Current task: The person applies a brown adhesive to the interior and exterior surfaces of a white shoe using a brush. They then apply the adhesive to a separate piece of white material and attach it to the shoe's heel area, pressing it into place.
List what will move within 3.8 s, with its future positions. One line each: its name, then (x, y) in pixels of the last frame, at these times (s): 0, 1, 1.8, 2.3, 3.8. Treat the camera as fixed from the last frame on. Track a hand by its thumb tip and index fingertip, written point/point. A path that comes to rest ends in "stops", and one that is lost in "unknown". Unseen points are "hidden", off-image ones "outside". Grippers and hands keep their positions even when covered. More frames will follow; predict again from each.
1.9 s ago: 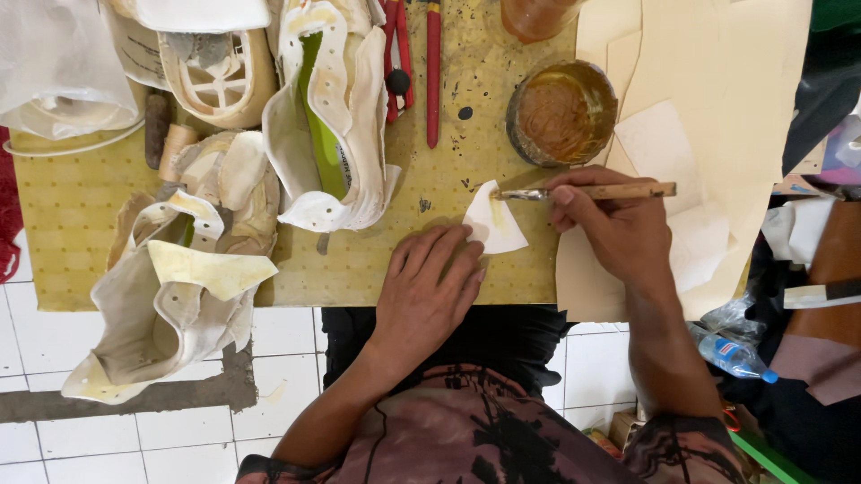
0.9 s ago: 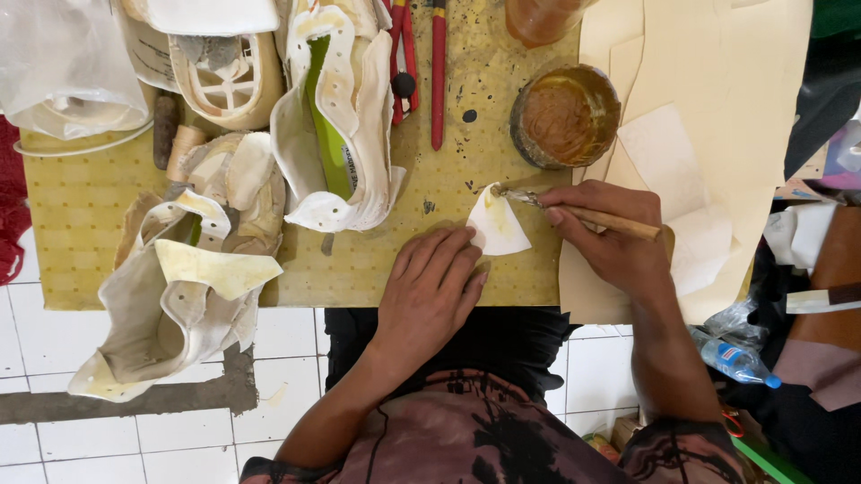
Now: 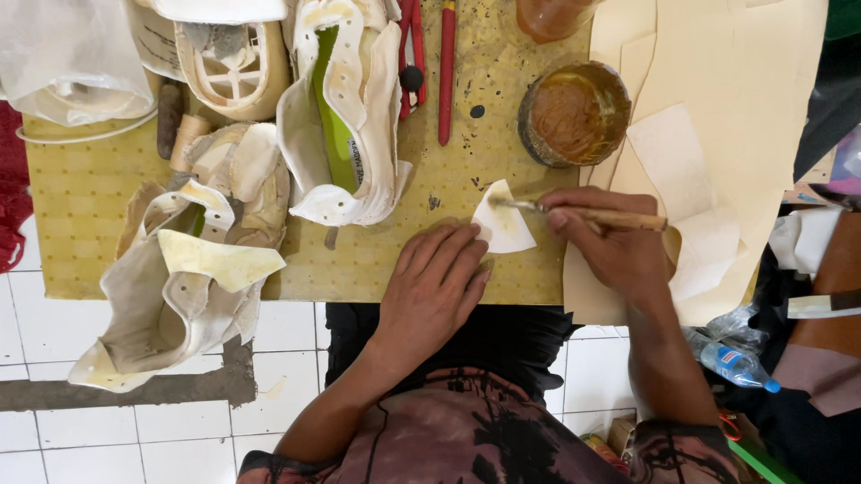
wooden-handled glue brush: (583, 212) (588, 219) (614, 218) (614, 212) (588, 232)
right hand: (556, 217)/(544, 209) (555, 217)/(548, 211) (576, 217)/(571, 223) (575, 210)/(570, 208) (551, 235)/(546, 242)

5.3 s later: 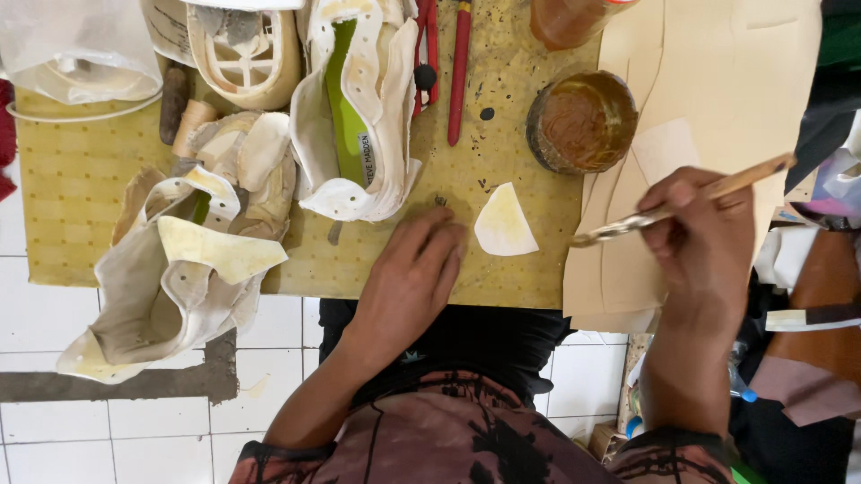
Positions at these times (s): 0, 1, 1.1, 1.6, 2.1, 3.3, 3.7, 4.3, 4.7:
wooden-handled glue brush: (686, 202) (580, 249) (585, 235) (577, 244) (580, 226) (731, 115) (604, 212) (599, 217) (594, 219)
left hand: (461, 254)/(462, 239) (449, 237)/(453, 233) (449, 238)/(453, 232) (450, 239)/(453, 227) (450, 241)/(453, 229) (457, 247)/(461, 235) stops
right hand: (674, 189)/(650, 210) (543, 254)/(532, 251) (556, 241)/(545, 234) (542, 252)/(542, 248) (549, 240)/(539, 234) (698, 113)/(688, 133) (570, 226)/(568, 220) (561, 233)/(559, 232) (556, 234)/(556, 229)

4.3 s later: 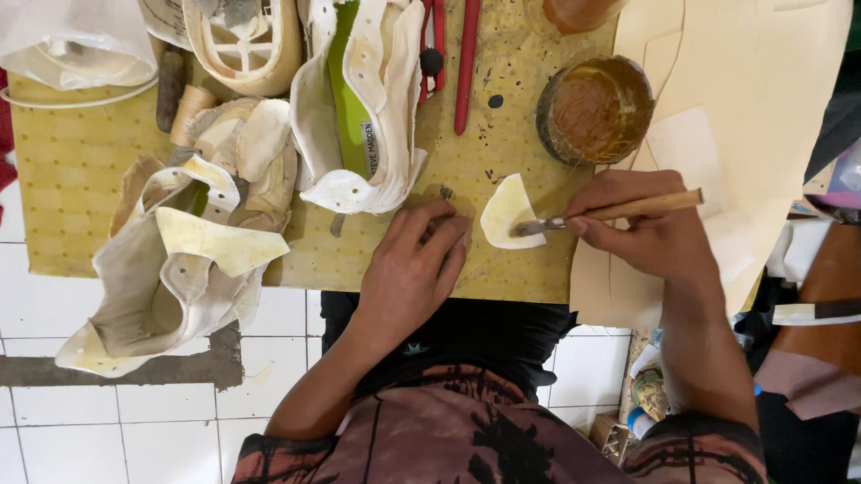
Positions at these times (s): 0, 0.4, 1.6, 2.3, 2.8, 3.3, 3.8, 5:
wooden-handled glue brush: (609, 212) (604, 214) (707, 133) (772, 154) (630, 208) (637, 220) (643, 223) (642, 257)
right hand: (569, 228)/(567, 228) (564, 229)/(564, 224) (653, 142)/(653, 135) (788, 135)/(772, 158) (593, 207)/(590, 213) (594, 218)/(596, 228) (603, 218)/(604, 226) (601, 248)/(604, 254)

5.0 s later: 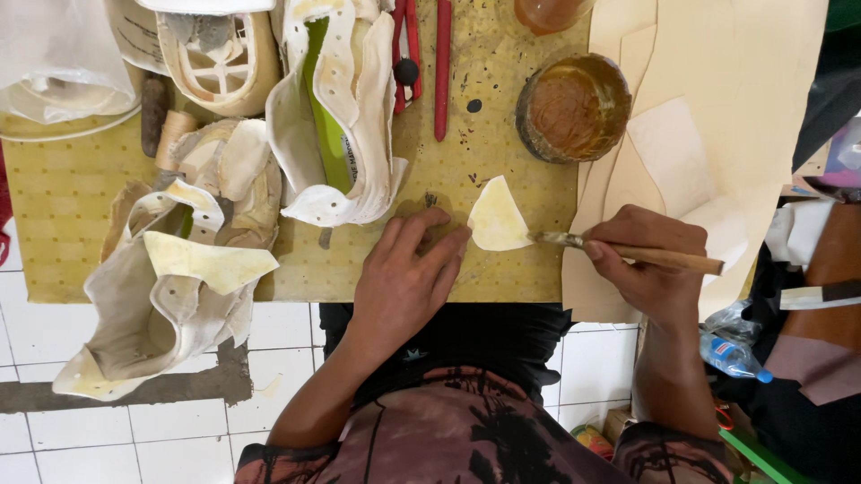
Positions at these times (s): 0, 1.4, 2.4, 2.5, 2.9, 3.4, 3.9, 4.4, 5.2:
wooden-handled glue brush: (628, 251) (562, 284) (568, 252) (566, 237) (573, 251) (604, 243) (601, 243) (593, 256) (627, 161)
left hand: (463, 251)/(466, 240) (454, 249)/(459, 240) (449, 246)/(455, 236) (448, 247)/(453, 237) (453, 251)/(461, 240) (459, 258)/(471, 247) (459, 255)/(466, 246) (459, 254)/(461, 248) (460, 262)/(443, 264)
right hand: (587, 244)/(591, 250) (529, 271)/(531, 274) (531, 247)/(526, 247) (535, 231)/(531, 227) (542, 250)/(533, 250) (569, 226)/(567, 234) (573, 234)/(560, 234) (557, 250)/(549, 250) (638, 191)/(678, 141)

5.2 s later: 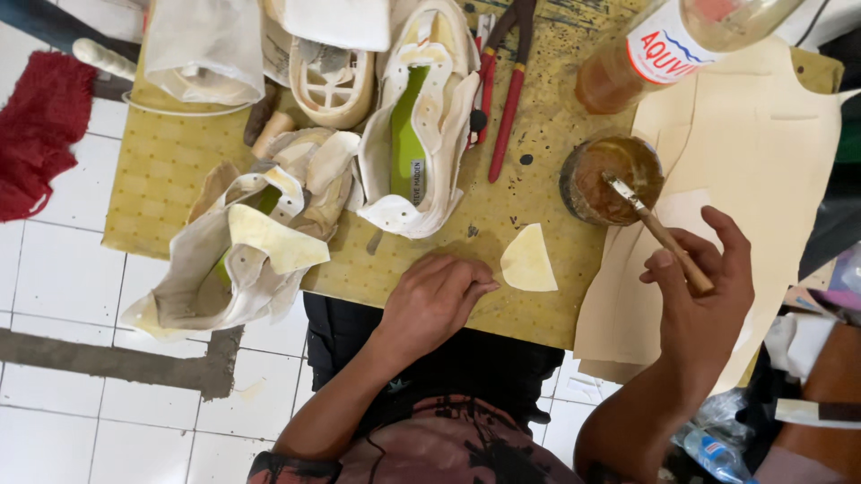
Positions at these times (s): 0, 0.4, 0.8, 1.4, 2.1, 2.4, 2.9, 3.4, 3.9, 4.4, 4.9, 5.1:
small white triangular patch: (527, 261) (527, 261) (527, 261) (527, 261) (514, 278) (515, 226) (430, 36) (458, 4) (435, 25) stops
left hand: (495, 290)/(480, 288) (504, 302)/(478, 285) (496, 302)/(480, 298) (492, 291)/(481, 290) (495, 285)/(489, 282) (496, 283)/(492, 282) (492, 278)/(487, 275) (494, 277)/(493, 268) (488, 279)/(485, 274) (476, 308)/(465, 307) (238, 369)/(254, 328) (175, 313)/(178, 277)
right hand: (664, 259)/(705, 223) (717, 308)/outside (530, 266)/(489, 226) (521, 252)/(497, 228) (530, 278)/(505, 248) (548, 226)/(530, 226) (470, 27)/(447, 6) outside (512, 22)/outside (425, 185)/(417, 158) (284, 259)/(288, 229) (297, 274)/(289, 258)

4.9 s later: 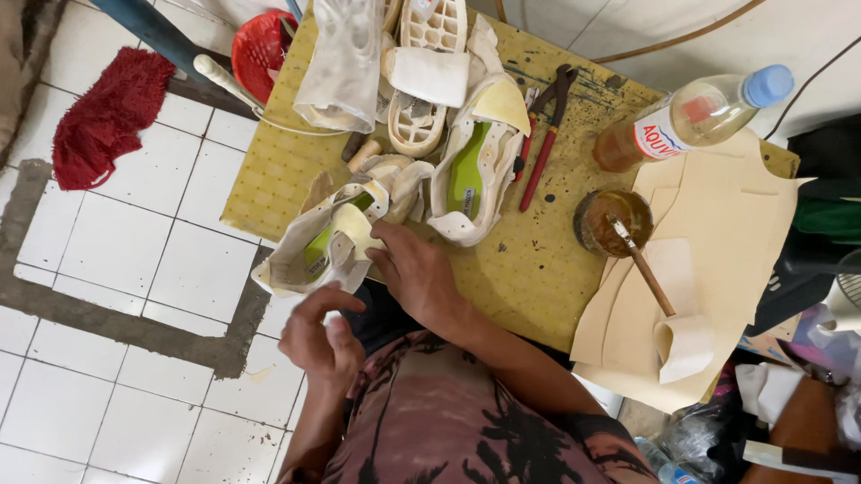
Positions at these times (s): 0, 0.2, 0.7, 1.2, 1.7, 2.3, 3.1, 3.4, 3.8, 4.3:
curved cream strip of material: (357, 230) (374, 232) (492, 242) (510, 272) (550, 271) (577, 298) (560, 335) (527, 334) (468, 349) (493, 372)
worn white shoe upper with loose flaps: (332, 234) (332, 234) (328, 240) (342, 254) (379, 290) (408, 298) (420, 301) (434, 308) (445, 314) (474, 317)
left hand: (342, 327)/(346, 302) (311, 281)/(307, 257) (342, 275)/(332, 257) (382, 294)/(359, 242) (390, 316)/(400, 286) (436, 312)/(447, 294) (446, 332)/(454, 334) (471, 326)/(466, 304) (458, 310)/(475, 296) (505, 324)/(512, 333)
right hand: (368, 256)/(374, 234) (385, 267)/(381, 255) (525, 269)/(521, 265) (533, 248)/(516, 244) (591, 241)/(594, 234) (581, 299)/(628, 263) (574, 333)/(565, 329) (537, 335)/(525, 328) (482, 351)/(484, 356) (514, 391)/(512, 384)

